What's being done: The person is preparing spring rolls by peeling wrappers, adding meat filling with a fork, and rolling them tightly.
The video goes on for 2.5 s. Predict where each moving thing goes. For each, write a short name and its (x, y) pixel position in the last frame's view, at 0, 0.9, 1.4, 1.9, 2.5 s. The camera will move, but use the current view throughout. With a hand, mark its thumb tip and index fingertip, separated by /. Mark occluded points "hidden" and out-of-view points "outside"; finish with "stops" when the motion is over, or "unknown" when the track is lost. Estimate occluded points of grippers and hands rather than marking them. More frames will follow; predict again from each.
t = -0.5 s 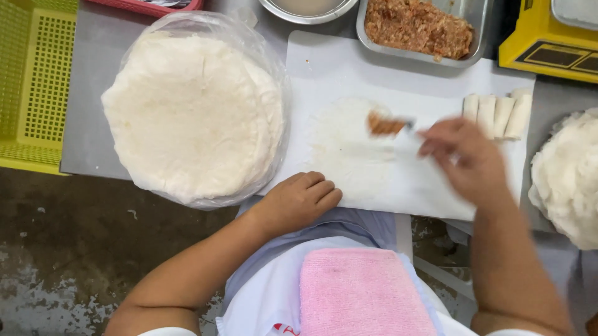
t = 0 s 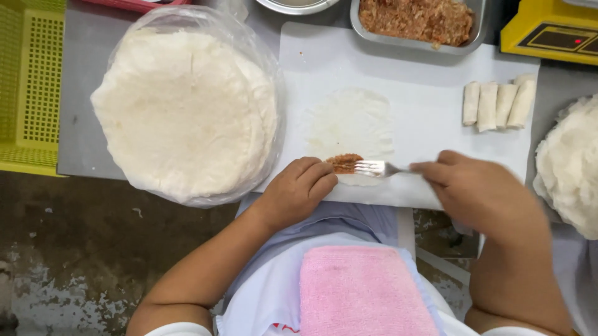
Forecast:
metal fork: (391, 169) (458, 33) stops
thin white spring roll wrapper: (350, 137) (348, 121) (349, 122) (347, 121) (361, 122)
left hand: (323, 174)/(331, 179) (340, 164)/(343, 149) (324, 140)/(323, 134) (318, 157)/(322, 151) (335, 151)/(345, 143)
right hand: (426, 179)/(405, 163) (353, 162)/(353, 148) (374, 141)/(372, 129) (344, 150)/(337, 132) (376, 159)/(366, 143)

